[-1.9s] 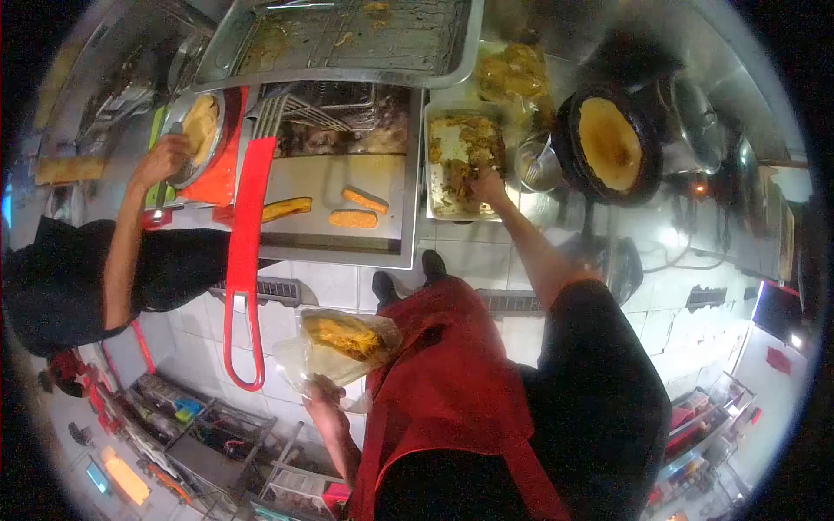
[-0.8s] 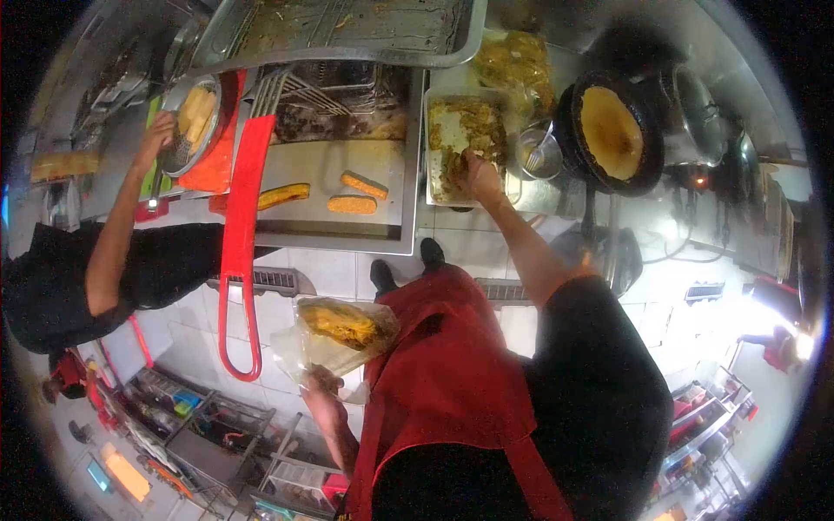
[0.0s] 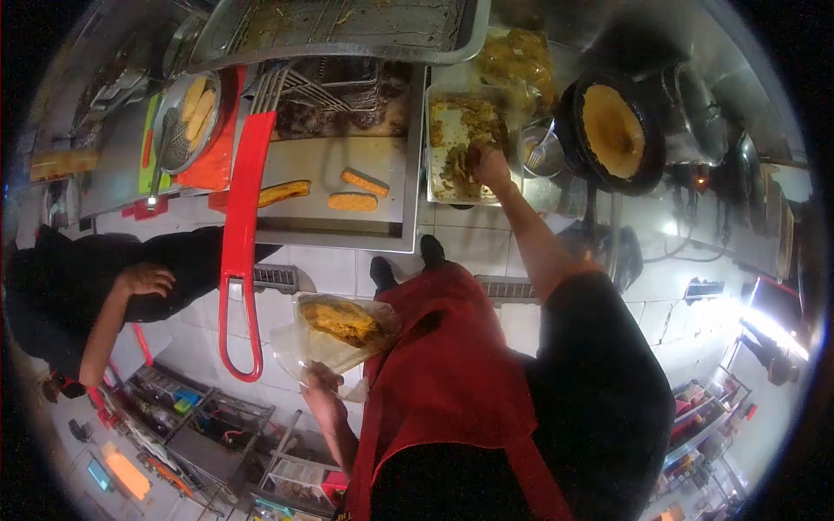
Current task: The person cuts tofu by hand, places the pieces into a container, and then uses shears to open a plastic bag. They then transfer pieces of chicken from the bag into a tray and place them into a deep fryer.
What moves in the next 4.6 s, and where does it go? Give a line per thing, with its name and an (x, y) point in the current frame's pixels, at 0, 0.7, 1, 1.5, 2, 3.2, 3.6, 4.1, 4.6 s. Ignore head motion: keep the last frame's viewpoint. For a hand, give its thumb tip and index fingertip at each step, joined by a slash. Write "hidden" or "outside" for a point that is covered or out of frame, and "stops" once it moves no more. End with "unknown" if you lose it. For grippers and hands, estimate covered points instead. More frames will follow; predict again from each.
clear plastic bag of marinated chicken: (336, 332) (335, 331) (334, 330) (330, 333) (337, 326) (511, 285) (542, 239) (504, 150) (500, 151)
brownish-yellow marinated chicken piece: (460, 165) (461, 168) (472, 160) (399, 126) hidden hidden hidden hidden hidden
yellow marinated chicken piece: hidden hidden hidden hidden hidden hidden hidden (521, 152) (557, 163)
left hand: (310, 363)/(320, 363) (307, 359)/(317, 362) (305, 359)/(315, 361) (300, 359)/(311, 364) (307, 357)/(317, 352) (528, 338)/(518, 343) (575, 267)/(559, 264) (502, 129)/(489, 135) (502, 121)/(488, 126)
right hand: (474, 157)/(470, 146) (475, 168)/(475, 148) (483, 162)/(486, 144) (408, 121)/(418, 99) (400, 175)/(400, 164) (541, 323)/(575, 285) (547, 282)/(577, 270) (518, 167)/(538, 157) (560, 164)/(560, 152)

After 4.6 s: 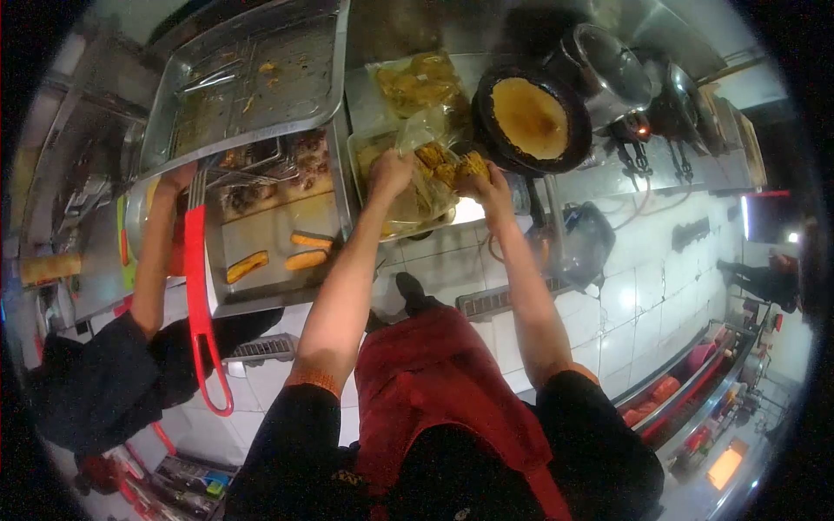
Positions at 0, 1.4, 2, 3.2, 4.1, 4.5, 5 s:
clear plastic bag of marinated chicken: (420, 176) (388, 186) (388, 186) (388, 186) (405, 172) stops
yellow marinated chicken piece: (470, 169) (360, 254) (349, 270) (279, 196) hidden hidden hidden
left hand: (410, 149)/(402, 158) (353, 271)/(333, 247) (318, 269)/(315, 267) (267, 196)/(262, 202) (407, 194)/(397, 189) (390, 178)/(387, 183) (386, 184)/(386, 190)
right hand: (472, 169)/(472, 157) (377, 270)/(357, 222) (367, 279)/(349, 248) (463, 280)/(459, 261) (425, 223)/(420, 205) (449, 189)/(453, 172) (430, 178)/(441, 160)

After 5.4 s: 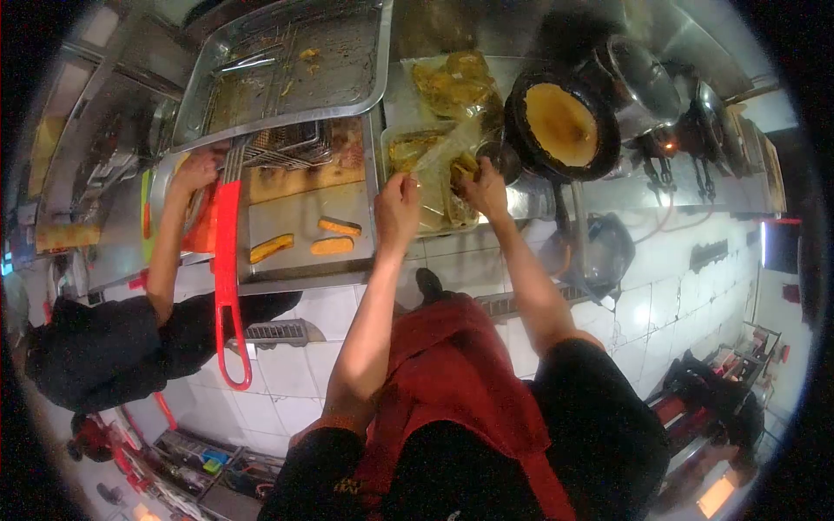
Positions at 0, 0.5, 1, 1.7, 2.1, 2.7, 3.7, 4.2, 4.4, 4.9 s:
yellow marinated chicken piece: (464, 171) (480, 211) (439, 233) (419, 244) (424, 242) (324, 253) hidden hidden hidden hidden
left hand: (413, 173)/(411, 176) (447, 213)/(434, 181) (438, 248)/(416, 211) (424, 258)/(396, 223) (414, 276)/(403, 256) (302, 251)/(305, 236) (243, 237)/(241, 235) (352, 347)/(348, 343) (341, 356)/(335, 351) (339, 367)/(336, 360)
right hand: (465, 172)/(476, 159) (502, 208)/(483, 191) (456, 233)/(446, 205) (440, 244)/(436, 217) (441, 235)/(436, 210) (402, 264)/(396, 240) (458, 194)/(454, 192) (437, 191)/(439, 183) (437, 176)/(433, 172) (444, 172)/(444, 179)

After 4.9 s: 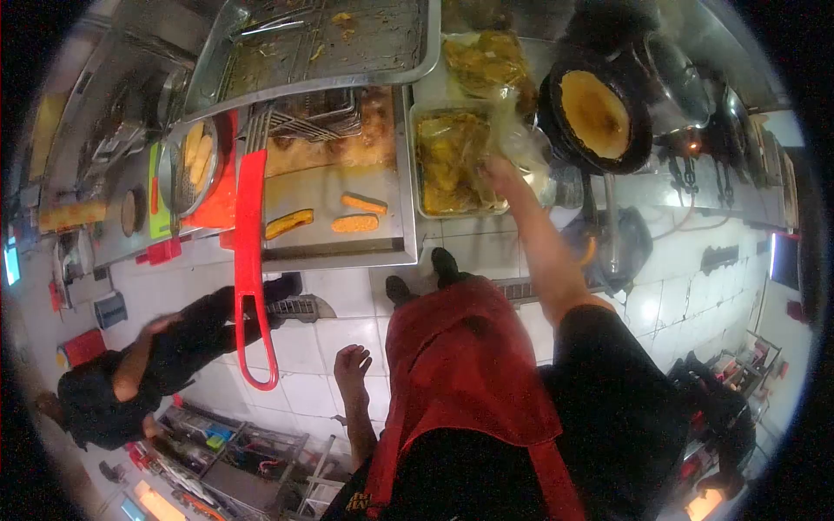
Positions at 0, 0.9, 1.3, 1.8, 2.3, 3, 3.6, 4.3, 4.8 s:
yellow marinated chicken piece: hidden hidden hidden hidden hidden (532, 219) (471, 245) (452, 251) (442, 267)
left hand: (358, 351)/(355, 343) (354, 358)/(352, 351) (358, 354)/(359, 346) (366, 344)/(365, 338) (364, 348)/(365, 341) (425, 296)/(426, 285) (462, 266)/(455, 238) (457, 293)/(451, 246) (421, 262)/(423, 240)
right hand: (475, 152)/(474, 159) (474, 170)/(467, 162) (484, 161)/(486, 134) (494, 145)/(497, 140) (477, 147)/(478, 133) (558, 209)/(530, 196) (478, 260)/(486, 225) (481, 247)/(469, 225) (458, 269)/(448, 231)

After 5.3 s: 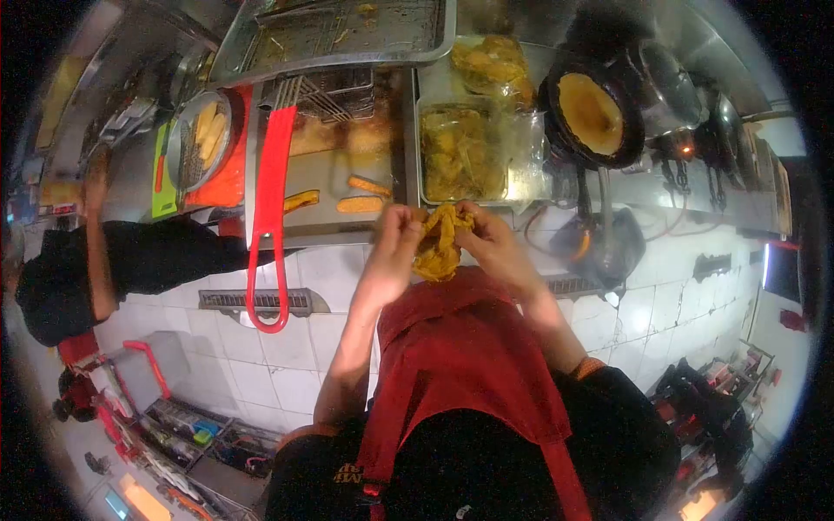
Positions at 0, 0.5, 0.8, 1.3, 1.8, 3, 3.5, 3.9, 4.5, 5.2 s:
yellow marinated chicken piece: (440, 242) (414, 248) (353, 221) (367, 144) hidden hidden hidden hidden hidden hidden
yellow marinated chicken piece: hidden hidden hidden hidden hidden hidden (517, 183) (498, 216) (470, 244) (465, 253)
left hand: (412, 218)/(410, 218) (393, 220)/(400, 206) (321, 261)/(326, 252) (349, 293)/(349, 290) (455, 233)/(434, 208) (398, 294)/(396, 285) (397, 287)/(396, 279) (478, 230)/(481, 202) (459, 238)/(462, 219) (460, 254)/(455, 235)
right hand: (454, 230)/(444, 211) (421, 248)/(421, 226) (360, 212)/(361, 204) (346, 172)/(347, 167) (466, 162)/(464, 168) (487, 172)/(488, 167) (521, 178)/(530, 173) (519, 217)/(511, 193) (479, 255)/(474, 216) (476, 260)/(472, 226)

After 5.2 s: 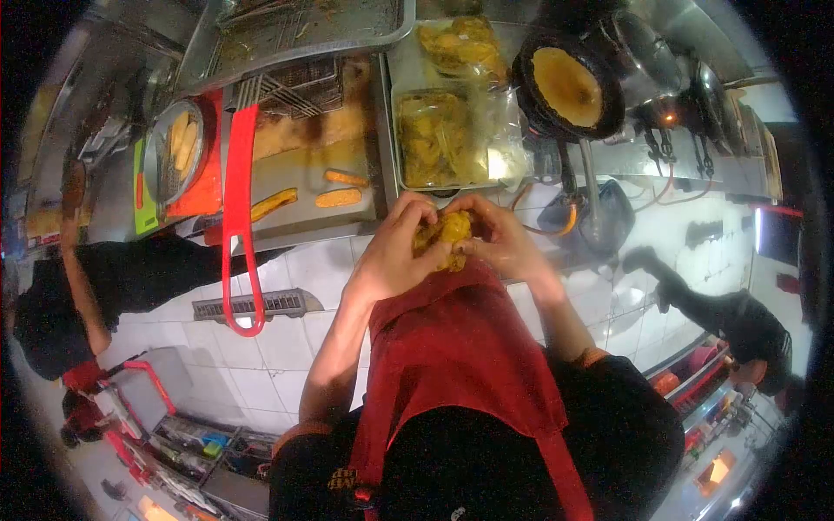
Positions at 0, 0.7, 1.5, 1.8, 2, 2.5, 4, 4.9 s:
yellow marinated chicken piece: (446, 237) (450, 232) (396, 213) (379, 221) (358, 222) (253, 144) hidden hidden
left hand: (440, 239)/(433, 219) (448, 246)/(438, 218) (411, 243)/(395, 198) (368, 235)/(375, 204) (358, 225)/(358, 203) (249, 139)/(242, 143) (310, 324)/(307, 318) (320, 327)/(319, 323)
right hand: (457, 243)/(451, 208) (457, 240)/(451, 207) (427, 233)/(424, 215) (419, 231)/(398, 229) (403, 229)/(379, 225) (493, 232)/(493, 216) (449, 154)/(440, 139) (452, 150)/(444, 137)

